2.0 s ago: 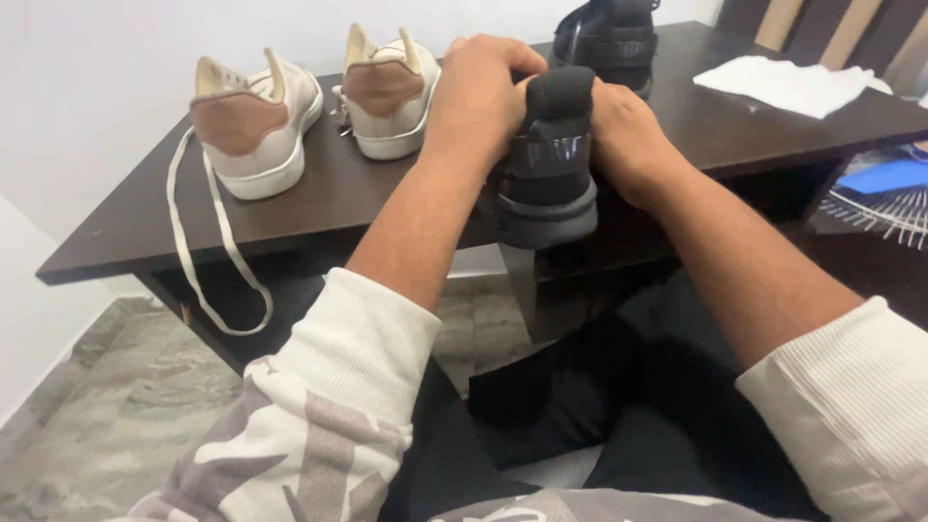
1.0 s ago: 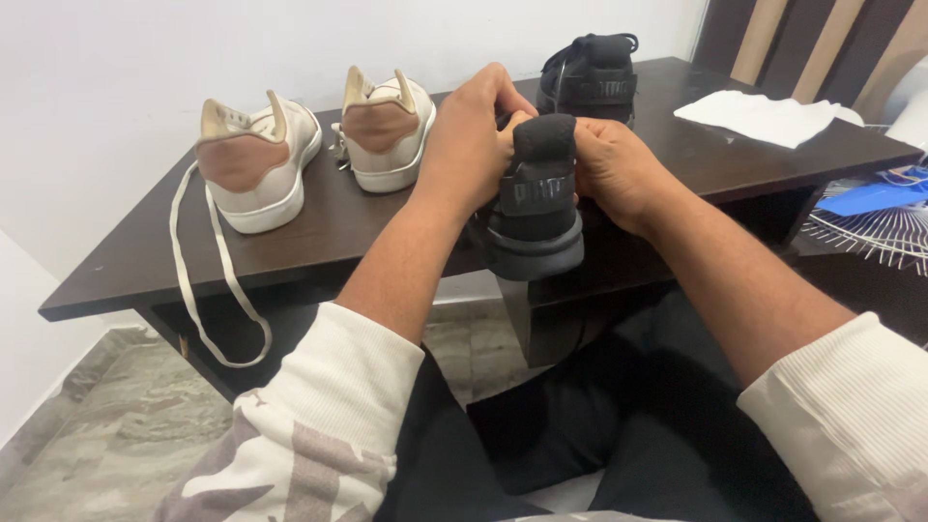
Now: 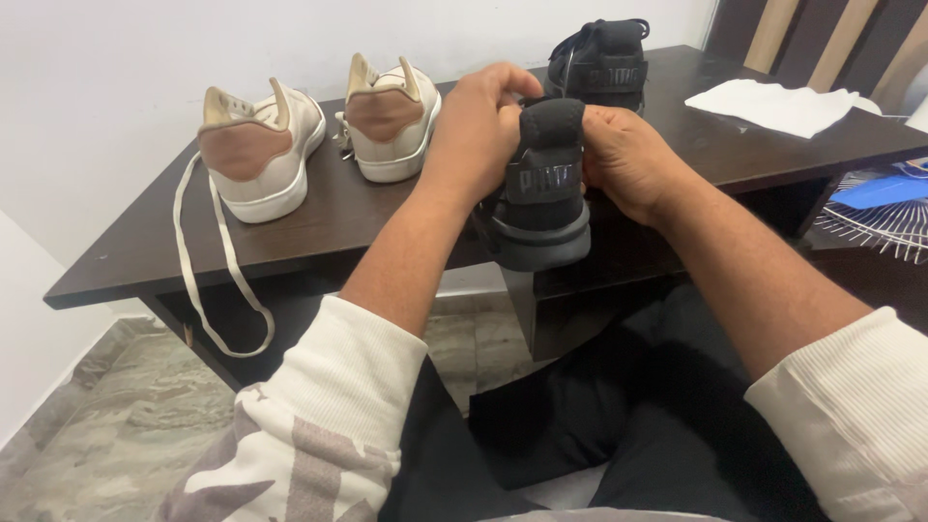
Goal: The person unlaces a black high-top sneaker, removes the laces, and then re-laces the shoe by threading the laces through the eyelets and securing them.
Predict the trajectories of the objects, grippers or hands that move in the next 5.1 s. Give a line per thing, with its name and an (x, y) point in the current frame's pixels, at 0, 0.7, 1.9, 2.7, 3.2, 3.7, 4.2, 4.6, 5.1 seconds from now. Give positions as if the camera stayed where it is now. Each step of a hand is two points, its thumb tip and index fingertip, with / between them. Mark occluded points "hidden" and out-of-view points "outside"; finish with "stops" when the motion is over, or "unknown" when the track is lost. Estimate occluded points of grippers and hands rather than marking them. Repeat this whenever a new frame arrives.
left hand: (509, 106)/(529, 93) (499, 115)/(522, 114) (531, 106)/(522, 101) (524, 103)/(514, 111) (517, 100)/(496, 114) (507, 106)/(495, 117) (512, 106)/(493, 112) (510, 99)/(512, 88) (533, 110)/(522, 103)
right hand: (560, 102)/(549, 145) (561, 105)/(551, 143) (560, 111)/(544, 120) (554, 113)/(549, 137) (553, 116)/(553, 139) (556, 117)/(557, 126) (553, 122)/(550, 131) stops

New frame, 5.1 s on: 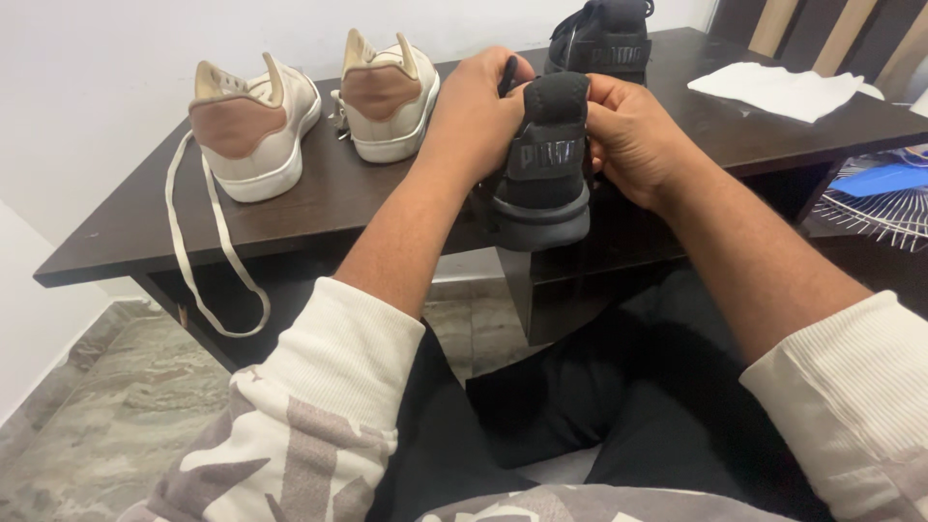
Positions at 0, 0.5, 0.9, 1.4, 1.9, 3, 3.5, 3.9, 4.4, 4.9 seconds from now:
black shoelace: (508, 75) (501, 73) (496, 68) (488, 65) (505, 73) (506, 92) (519, 86) (509, 81) (503, 83) (503, 84)
left hand: (534, 88)/(523, 81) (530, 80)/(517, 83) (525, 78)/(514, 85) (514, 77)/(496, 83) (516, 86)/(511, 82) (517, 100)/(538, 92) (511, 103)/(529, 97) (509, 95)/(534, 87) (515, 91)/(546, 83) (512, 109)/(540, 108)
right hand: (557, 103)/(550, 104) (557, 98)/(558, 105) (558, 94)/(560, 102) (561, 82)/(564, 105) (548, 97)/(554, 112) (555, 86)/(564, 104) (552, 90)/(553, 111) (554, 87)/(564, 110) (564, 85)/(566, 106) (568, 82)/(567, 106)

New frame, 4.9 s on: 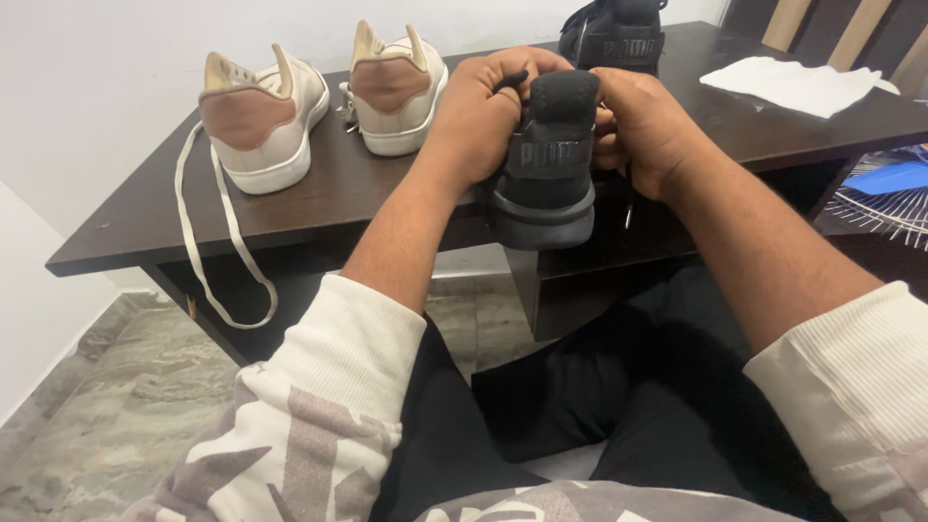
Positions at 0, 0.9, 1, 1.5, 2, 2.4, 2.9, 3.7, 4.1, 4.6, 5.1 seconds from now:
black Puma sneaker: (547, 158) (554, 159) (554, 158) (564, 163) (558, 162) (560, 161) (557, 156) stops
black shoelace: (512, 80) (528, 79) (530, 80) (536, 90) (523, 87) (515, 82) (510, 83) (523, 84) (519, 91) (515, 69) (519, 81)
left hand: (520, 104)/(549, 104) (530, 92)/(533, 92) (535, 91)/(534, 91) (530, 93)/(541, 88) (524, 76)/(538, 85) (514, 81)/(531, 93) (509, 81)/(527, 73) (513, 87)/(523, 30) (500, 90)/(496, 23) (528, 67)/(511, 79) (535, 83)/(518, 89)
right hand: (578, 78)/(577, 102) (566, 78)/(570, 110) (569, 81)/(567, 109) (571, 94)/(570, 100) (570, 91)/(568, 103) (565, 84)/(564, 105) (563, 92)/(555, 108) (565, 93)/(561, 105) (565, 92)/(571, 102) (570, 92)/(560, 101) (572, 90)/(562, 102)

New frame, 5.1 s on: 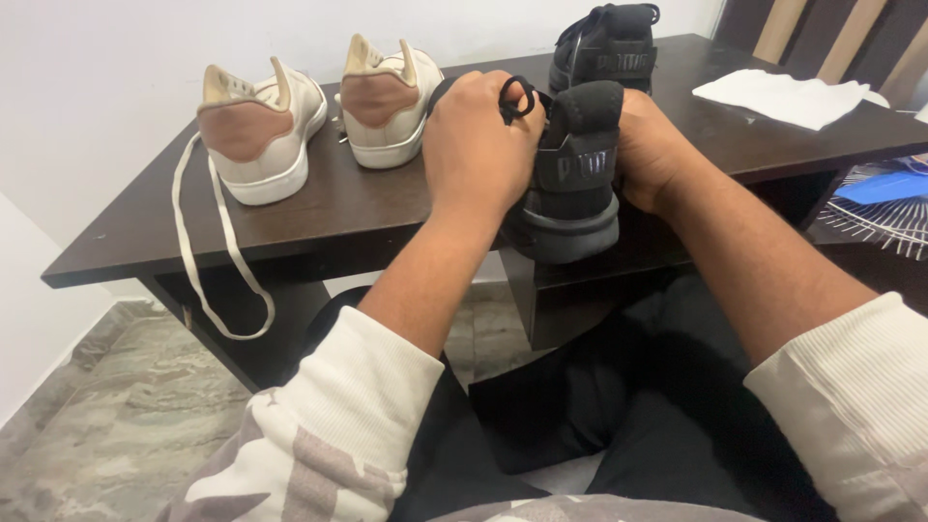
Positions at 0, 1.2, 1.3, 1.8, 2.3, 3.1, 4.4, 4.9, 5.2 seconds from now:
black Puma sneaker: (561, 167) (554, 168) (555, 167) (554, 163) (554, 165) (552, 165) (545, 164) (543, 156) (540, 157)
black shoelace: (516, 97) (479, 92) (474, 91) (468, 92) (457, 94) (456, 113) (455, 129) (429, 115) (383, 120)
left hand: (533, 99)/(516, 105) (481, 83)/(479, 96) (481, 83)/(478, 93) (468, 81)/(468, 95) (465, 80)/(479, 98) (451, 84)/(456, 94) (431, 89)/(419, 114) (345, 88)/(344, 120) (271, 67)/(277, 81)
right hand: (569, 105)/(560, 117) (567, 106)/(561, 118) (569, 102)/(561, 115) (572, 99)/(560, 108) (577, 98)/(573, 105) (578, 100)/(581, 104) (570, 117)/(573, 114) (583, 107)/(581, 108) (582, 101)/(576, 102)

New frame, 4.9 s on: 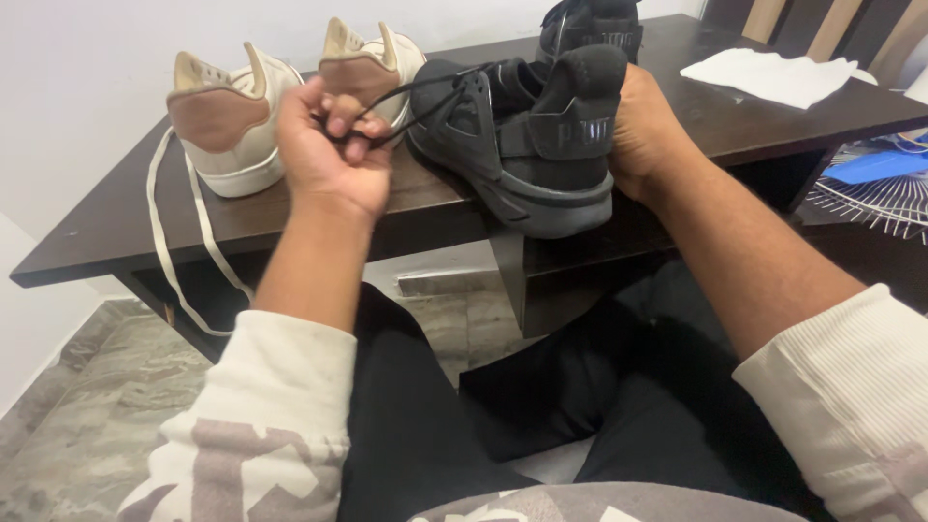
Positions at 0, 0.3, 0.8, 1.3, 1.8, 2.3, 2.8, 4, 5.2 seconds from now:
black Puma sneaker: (522, 141) (518, 142) (518, 139) (556, 150) (546, 152) (543, 149) (536, 149) (517, 177) (520, 160)
black shoelace: (403, 101) (353, 107) (434, 172) (434, 172) (298, 229) (484, 83) (468, 87) (478, 97) (503, 86)
left hand: (315, 75)/(316, 109) (233, 55)/(241, 69) (296, 34)/(275, 50) (546, 68)/(528, 109) (522, 92)/(498, 125) (488, 89)/(469, 79) (480, 107)/(418, 81) (469, 120)/(465, 89) (475, 115)/(485, 87)
right hand: (560, 87)/(559, 88) (559, 81)/(553, 83) (553, 83)/(548, 85) (548, 90)/(544, 90) (547, 93)/(549, 87) (542, 100)/(547, 84) (542, 97)/(546, 77) (490, 95)/(496, 89) (517, 75)/(520, 93)

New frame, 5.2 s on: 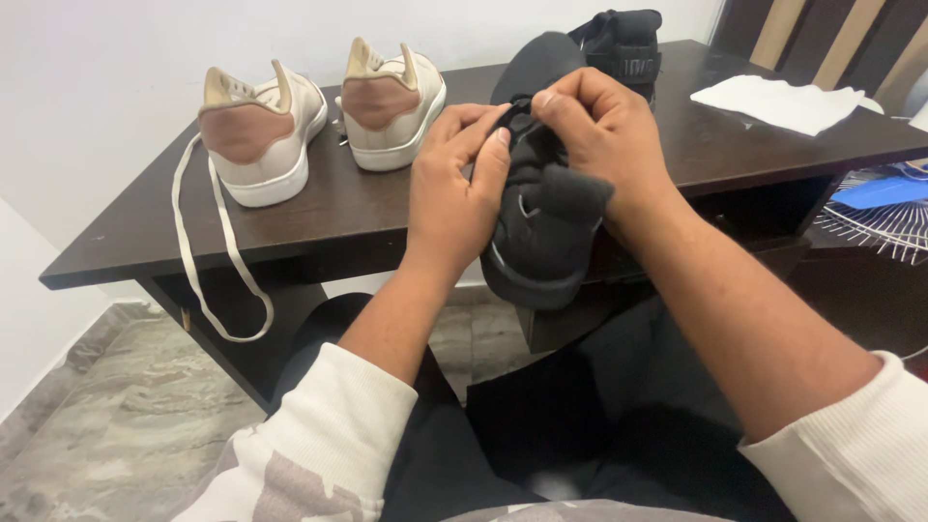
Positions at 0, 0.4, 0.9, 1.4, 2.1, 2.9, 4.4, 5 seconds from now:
black shoelace: (525, 106) (528, 104) (553, 107) (559, 112) (547, 107) stops
right hand: (541, 98)/(543, 115) (567, 89)/(551, 99) (635, 71)/(607, 99) (650, 80)/(632, 99) (622, 100)/(616, 104) (585, 107)/(585, 123) (635, 90)/(630, 111) (583, 126)/(588, 124)

